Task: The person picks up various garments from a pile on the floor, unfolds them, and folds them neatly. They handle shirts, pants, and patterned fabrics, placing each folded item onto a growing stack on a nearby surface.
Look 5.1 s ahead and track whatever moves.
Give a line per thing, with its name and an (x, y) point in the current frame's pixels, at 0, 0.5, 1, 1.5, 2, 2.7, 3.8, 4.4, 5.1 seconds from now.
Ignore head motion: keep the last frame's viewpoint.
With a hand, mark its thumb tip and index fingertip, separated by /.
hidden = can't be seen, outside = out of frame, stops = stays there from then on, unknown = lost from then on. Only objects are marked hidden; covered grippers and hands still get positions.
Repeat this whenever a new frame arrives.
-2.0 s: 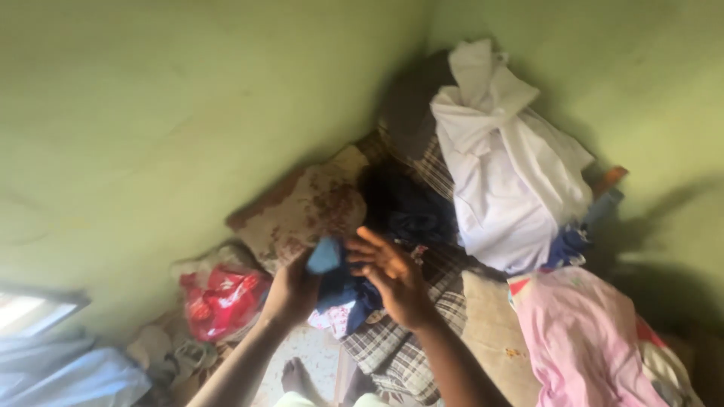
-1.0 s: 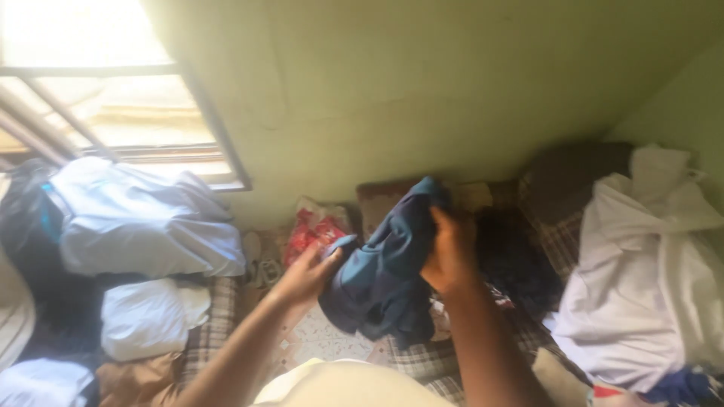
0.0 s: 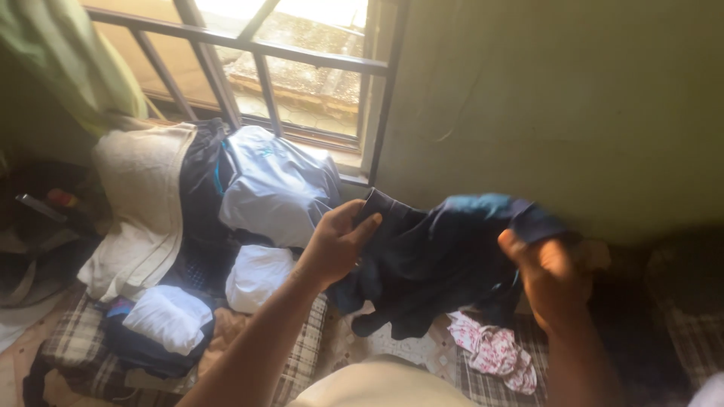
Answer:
dark blue shorts: (439, 262) (349, 282) (410, 246) (426, 260) (406, 249) (391, 230) (356, 246) (374, 235) (371, 195)
left hand: (379, 218)/(384, 218) (394, 231)/(402, 224) (357, 246)/(351, 245) (349, 229)/(332, 212) (327, 204)/(305, 200) (343, 167)/(351, 156) (352, 173)/(353, 161) (338, 180)/(334, 181) (333, 196)/(327, 167)
right hand: (519, 234)/(514, 229) (400, 259)/(395, 212) (472, 198)/(482, 181) (515, 235)/(526, 199) (503, 188)/(518, 189) (478, 174)/(480, 168) (398, 231)/(392, 219) (417, 177)/(430, 169) (407, 162)/(407, 129)

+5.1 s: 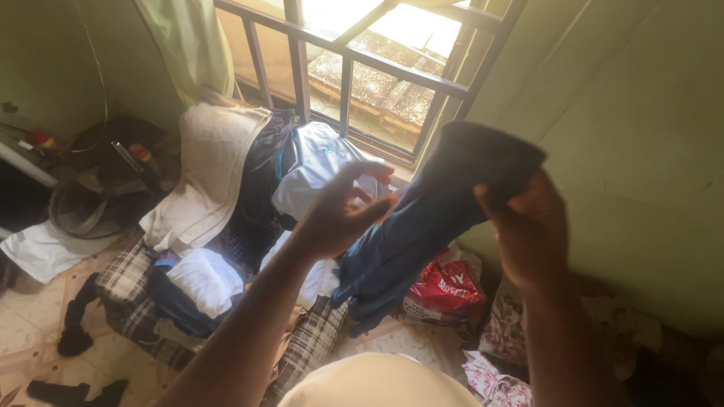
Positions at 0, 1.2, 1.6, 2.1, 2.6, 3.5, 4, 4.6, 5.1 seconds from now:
dark blue shorts: (430, 215) (390, 275) (377, 293) (373, 284) (377, 259) (363, 283) (318, 301) (333, 298) (275, 193)
left hand: (393, 207)/(392, 177) (368, 277)/(379, 272) (357, 238)/(375, 236) (306, 210)/(347, 229) (331, 270)/(361, 279) (347, 297)/(355, 286) (306, 321)/(315, 305) (302, 329)/(305, 329) (231, 306)/(241, 310)
right hand: (476, 191)/(483, 159) (454, 179)/(462, 168) (412, 234)/(365, 254) (388, 257)/(369, 266) (397, 239)/(366, 243) (367, 267)/(360, 280) (385, 271)/(373, 307) (337, 285)/(335, 287) (273, 188)/(277, 184)

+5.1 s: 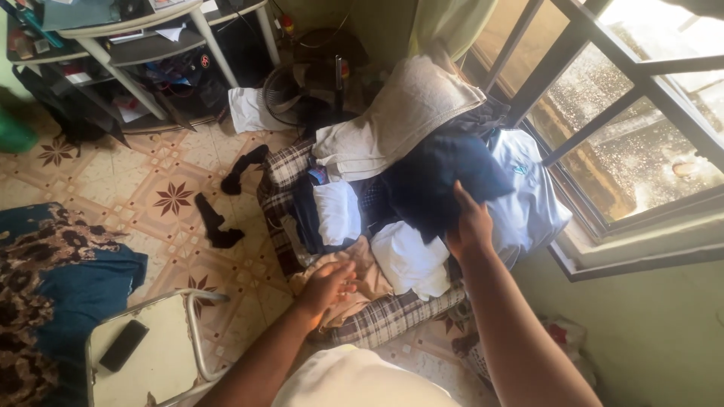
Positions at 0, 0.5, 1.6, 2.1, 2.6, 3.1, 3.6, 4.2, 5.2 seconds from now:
dark blue shorts: (443, 181) (372, 218) stops
left hand: (350, 266)/(352, 269) (317, 267)/(322, 274) outside outside outside outside outside outside outside
right hand: (457, 186)/(460, 180) (418, 234)/(414, 239) outside outside outside outside outside outside outside

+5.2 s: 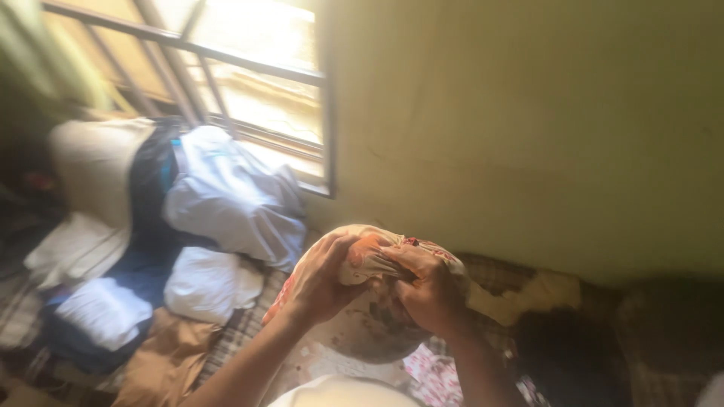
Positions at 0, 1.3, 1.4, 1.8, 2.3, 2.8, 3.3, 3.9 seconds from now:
beige floral pillow: (368, 296) (258, 313) (255, 311) (254, 310) (270, 330) (195, 322) (265, 350) (241, 382)
left hand: (372, 287)/(360, 236) (105, 361)/(104, 339) (116, 358)/(125, 347) (137, 342)/(163, 354) (176, 349)/(188, 356) (123, 366)/(136, 371) outside/(180, 383) (187, 397)/(197, 380)
right hand: (392, 280)/(384, 251) (268, 230)/(267, 243) (264, 223)/(264, 239) (267, 238)/(263, 255) (279, 287)/(292, 302) (278, 288)/(288, 289) (315, 270)/(308, 288) (333, 336)/(335, 325)

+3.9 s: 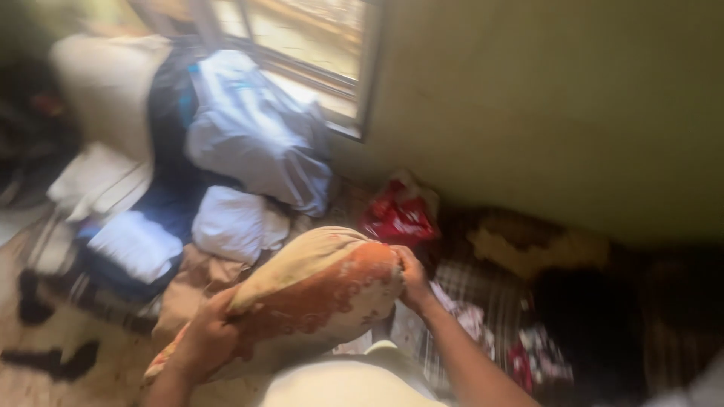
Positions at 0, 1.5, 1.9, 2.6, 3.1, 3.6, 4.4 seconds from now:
beige floral pillow: (300, 300) (443, 290) (472, 259) (506, 200) (487, 212) (498, 205) (498, 205)
left hand: (265, 308)/(270, 295) (439, 271)/(444, 245) (458, 247)/(460, 225) (531, 194)/(526, 180) (537, 186)/(526, 174) (553, 159)/(544, 151) (551, 228)/(554, 224)
right hand: (388, 260)/(386, 251) (551, 296)/(543, 293) (539, 228)/(537, 233) (565, 162)/(570, 177) (534, 167)/(543, 178) (562, 145)/(568, 140) (582, 265)/(582, 262)

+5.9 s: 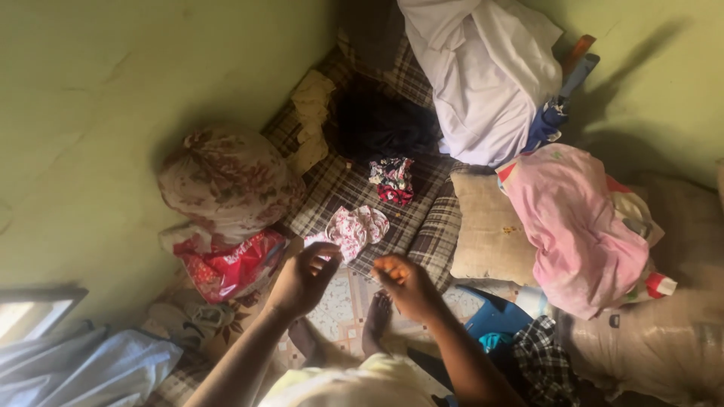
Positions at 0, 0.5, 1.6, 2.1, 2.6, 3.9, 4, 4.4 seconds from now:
black multicolour floral cloth: (390, 173) (390, 173) (414, 185) (357, 192) (235, 202) (134, 352) (125, 365) outside
red and black patterned cloth: (394, 196) (394, 196) (421, 217) (395, 182) (332, 152) (231, 325) stops
left hand: (335, 262)/(336, 250) (372, 223)/(369, 213) (385, 220)/(380, 217) (363, 192)/(379, 196) (249, 206)/(259, 200) (108, 367)/(138, 339) (86, 392)/(111, 366) outside
right hand: (374, 274)/(374, 267) (382, 226)/(384, 221) (434, 203)/(433, 204) (399, 249)/(392, 219) (363, 222)/(353, 201) (151, 327)/(147, 315) (136, 333)/(135, 325) (55, 386)/(54, 375)

